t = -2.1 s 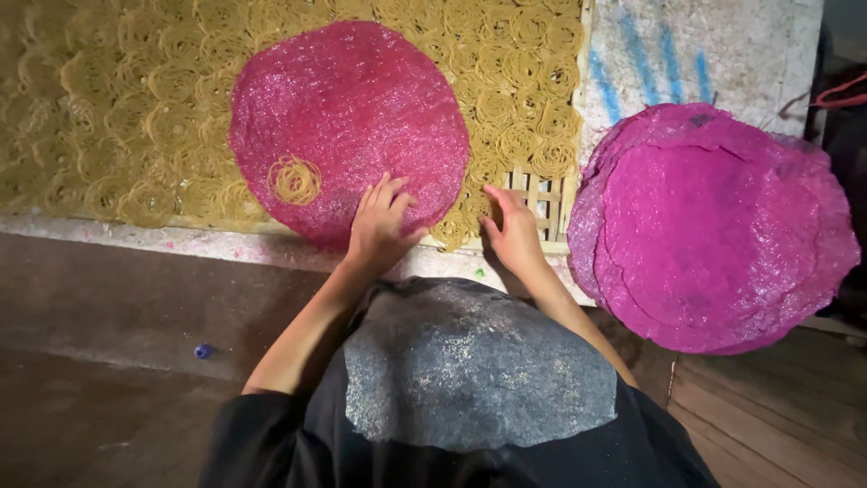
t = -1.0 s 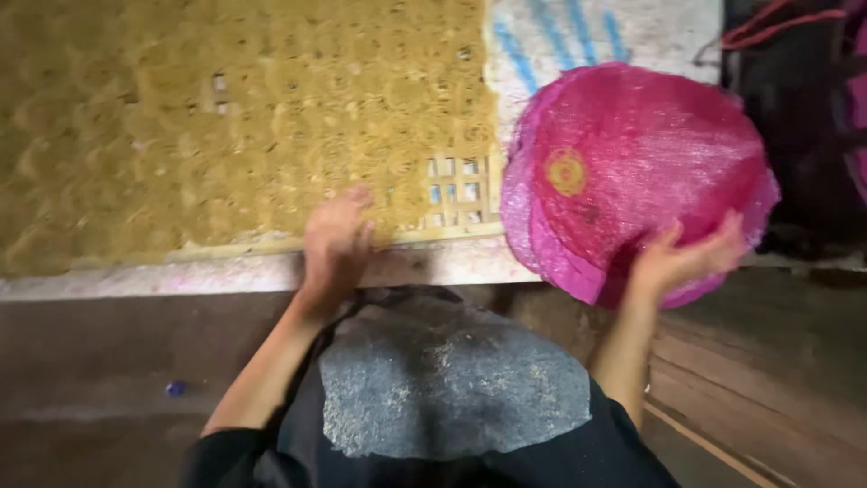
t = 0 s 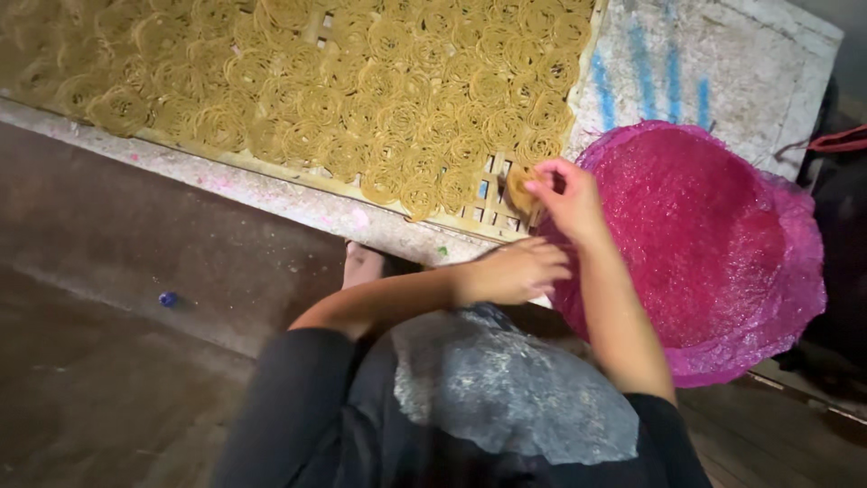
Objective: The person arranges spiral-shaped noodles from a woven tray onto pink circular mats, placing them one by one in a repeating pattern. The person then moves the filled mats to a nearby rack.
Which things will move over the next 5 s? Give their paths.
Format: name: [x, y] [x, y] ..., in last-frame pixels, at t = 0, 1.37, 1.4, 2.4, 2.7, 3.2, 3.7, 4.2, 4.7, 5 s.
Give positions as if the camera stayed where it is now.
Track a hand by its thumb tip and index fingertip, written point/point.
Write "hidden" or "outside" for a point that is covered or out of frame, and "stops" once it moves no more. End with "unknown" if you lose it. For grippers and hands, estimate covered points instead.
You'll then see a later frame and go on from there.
left hand: [542, 290]/[562, 275] [312, 192]/[303, 181] [296, 194]/[286, 183] [44, 200]/[34, 195] [2, 203]/outside outside outside outside outside outside
right hand: [529, 184]/[536, 171] [338, 57]/[340, 45] [333, 51]/[337, 40] [349, 57]/[345, 48] [251, 89]/[247, 75] [354, 168]/[360, 160] outside outside outside outside

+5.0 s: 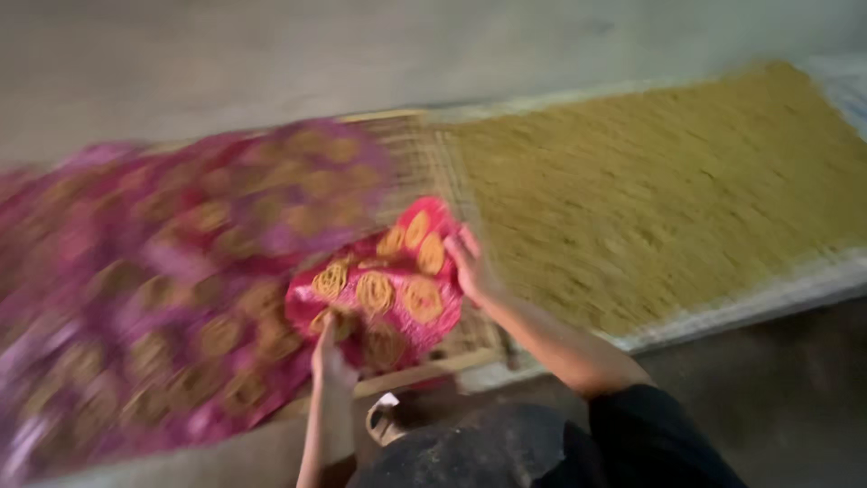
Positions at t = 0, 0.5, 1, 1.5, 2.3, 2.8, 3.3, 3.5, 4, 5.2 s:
pink circular mat: [379, 291] [668, 236] [771, 223] [738, 238] [738, 238] [738, 238] [738, 238] [738, 238] [738, 238] [657, 270]
yellow spiral noodle: hidden hidden [793, 264] [780, 261] outside hidden hidden hidden hidden hidden
yellow spiral noodle: hidden hidden [834, 231] [795, 215] [729, 218] [863, 241] outside outside hidden hidden
yellow spiral noodle: hidden hidden [810, 192] [724, 188] [724, 188] [724, 188] [724, 188] [720, 191] outside hidden
left hand: [311, 298]/[334, 289] [600, 181]/[586, 173] [638, 181]/[612, 146] [765, 250]/[763, 235] [721, 221]/[711, 202] outside/[860, 217] [671, 202]/[654, 185] [670, 198]/[654, 192] outside [653, 342]/[626, 315]
right hand: [452, 234]/[447, 220] [812, 236]/[806, 213] [821, 294]/[831, 276] [771, 276]/[774, 268] outside outside/[853, 238] outside outside outside/[853, 219] [711, 218]/[708, 212]

